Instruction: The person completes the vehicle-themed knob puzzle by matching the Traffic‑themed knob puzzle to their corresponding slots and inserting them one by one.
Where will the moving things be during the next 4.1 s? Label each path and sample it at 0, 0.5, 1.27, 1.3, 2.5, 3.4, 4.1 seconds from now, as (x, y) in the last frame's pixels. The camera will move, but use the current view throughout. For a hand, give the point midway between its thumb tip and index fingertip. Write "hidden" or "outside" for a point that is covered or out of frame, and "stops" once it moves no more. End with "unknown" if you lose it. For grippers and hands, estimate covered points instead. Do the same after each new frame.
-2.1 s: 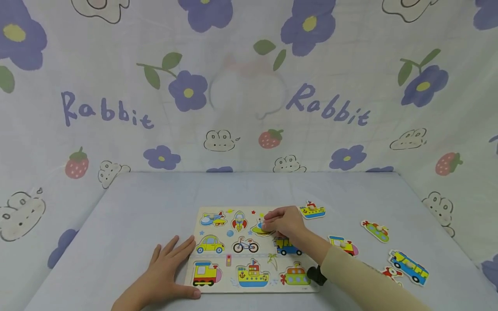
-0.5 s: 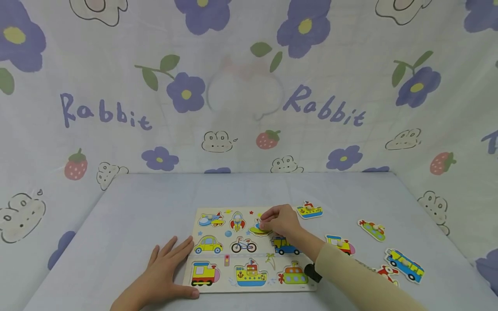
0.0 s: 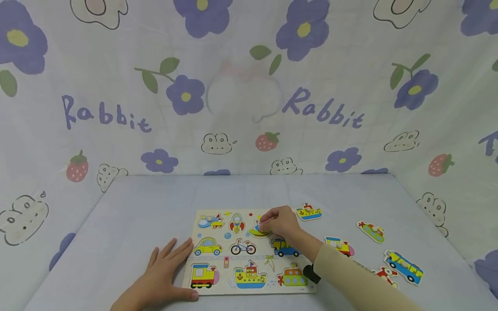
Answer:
right hand: (264, 217) (264, 218) (264, 218) (264, 218) (302, 204) (366, 259) (374, 267)

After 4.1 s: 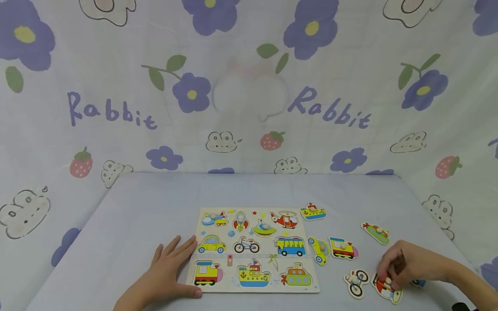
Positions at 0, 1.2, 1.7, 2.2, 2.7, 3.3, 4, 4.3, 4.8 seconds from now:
red helicopter puzzle piece: (387, 288) (383, 283) (364, 270) (321, 228) (300, 221) (292, 224) (287, 226) (287, 228) (285, 224)
right hand: (378, 269) (373, 263) (360, 251) (321, 220) (302, 211) (296, 215) (289, 216) (289, 220) (288, 216)

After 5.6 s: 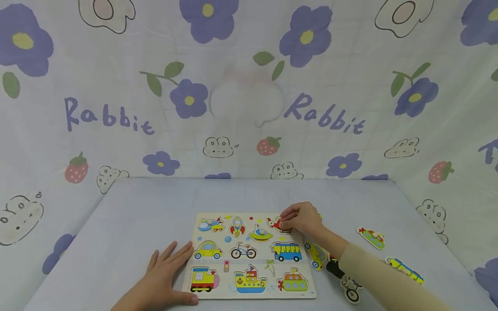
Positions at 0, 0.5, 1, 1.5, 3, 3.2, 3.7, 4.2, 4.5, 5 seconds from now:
right hand: (282, 214) (282, 215) (282, 214) (283, 215) (282, 213) (289, 209) (323, 232) (319, 237) (318, 240) (315, 241)

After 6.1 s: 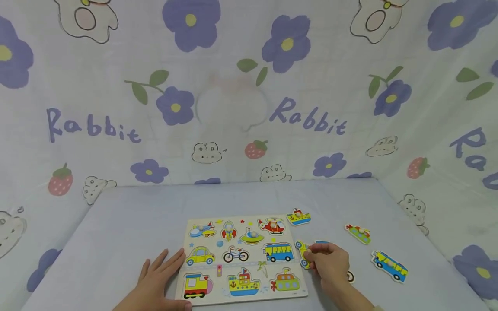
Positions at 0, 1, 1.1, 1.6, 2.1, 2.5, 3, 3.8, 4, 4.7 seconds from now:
yellow car puzzle piece: (304, 255) (288, 249) (284, 249) (270, 253) (262, 250) (253, 248) (234, 244) (210, 251) (207, 253) (201, 256)
right hand: (307, 241) (291, 234) (288, 234) (275, 237) (268, 236) (259, 234) (240, 232) (218, 236) (215, 237) (208, 242)

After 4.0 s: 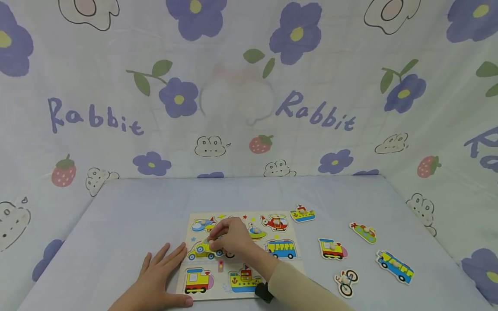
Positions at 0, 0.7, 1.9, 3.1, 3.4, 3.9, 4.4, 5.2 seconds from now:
right hand: (217, 233) (210, 237) (210, 238) (210, 238) (211, 237) (237, 222) (319, 206) (341, 263)

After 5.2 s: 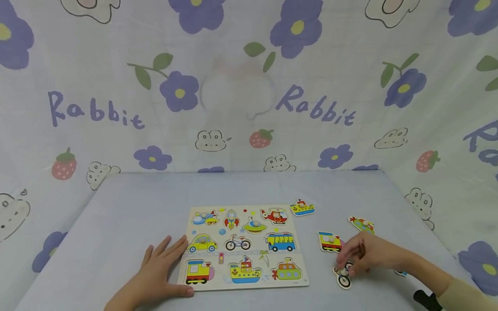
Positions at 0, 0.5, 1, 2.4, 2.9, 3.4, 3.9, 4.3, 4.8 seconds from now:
bicycle puzzle piece: (343, 275) (343, 274) (343, 274) (333, 267) (312, 250) (257, 244) (242, 244) stops
right hand: (340, 256) (338, 258) (337, 259) (329, 253) (306, 237) (258, 232) (244, 231) (240, 232) (240, 229)

